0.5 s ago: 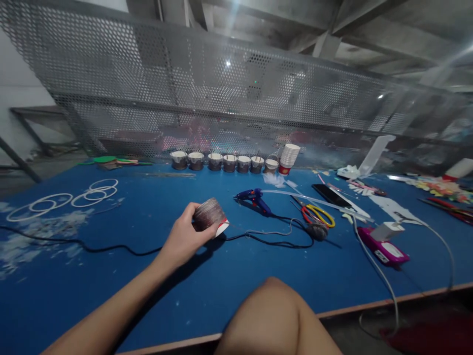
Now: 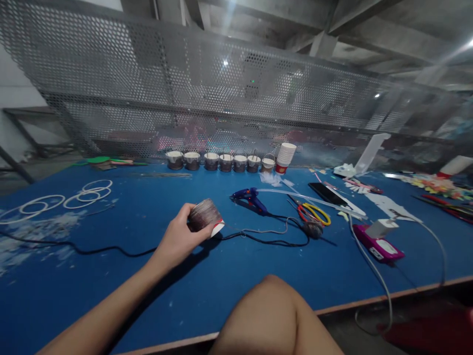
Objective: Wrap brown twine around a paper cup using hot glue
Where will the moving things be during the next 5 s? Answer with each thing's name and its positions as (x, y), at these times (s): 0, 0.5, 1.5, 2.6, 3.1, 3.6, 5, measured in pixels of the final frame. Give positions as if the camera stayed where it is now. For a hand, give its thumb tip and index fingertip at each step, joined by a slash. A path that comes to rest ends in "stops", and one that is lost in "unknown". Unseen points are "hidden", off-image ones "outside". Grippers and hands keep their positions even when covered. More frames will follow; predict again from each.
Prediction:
twine-wrapped paper cup: (205, 218) (204, 219) (215, 222) (214, 221) (218, 228) (221, 228) (218, 219)
brown twine strand: (251, 232) (251, 232) (225, 247) (236, 244) (233, 237) stops
left hand: (217, 224)/(204, 218) (213, 224)/(202, 218) (216, 231)/(207, 224) (216, 230)/(208, 222) (223, 238)/(214, 233) (218, 240)/(213, 238) (219, 230)/(210, 212)

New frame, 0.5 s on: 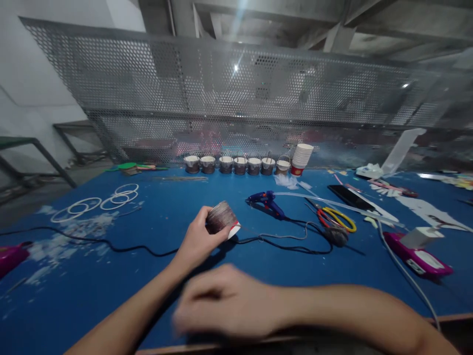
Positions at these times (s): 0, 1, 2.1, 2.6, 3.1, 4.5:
twine-wrapped paper cup: (222, 220) (233, 223) (233, 223) (237, 230) (239, 229) (236, 221)
brown twine strand: (266, 236) (243, 249) (255, 246) (252, 239) (253, 239) (249, 238)
left hand: (231, 226)/(221, 219) (235, 233)/(226, 226) (234, 232)/(226, 224) (241, 239)/(233, 234) (237, 241)/(232, 240) (237, 232)/(229, 214)
right hand: (180, 312)/(187, 320) (245, 261)/(245, 265) (259, 229)/(263, 231) (253, 236)/(254, 243) (254, 242)/(256, 246) (251, 242)/(253, 247)

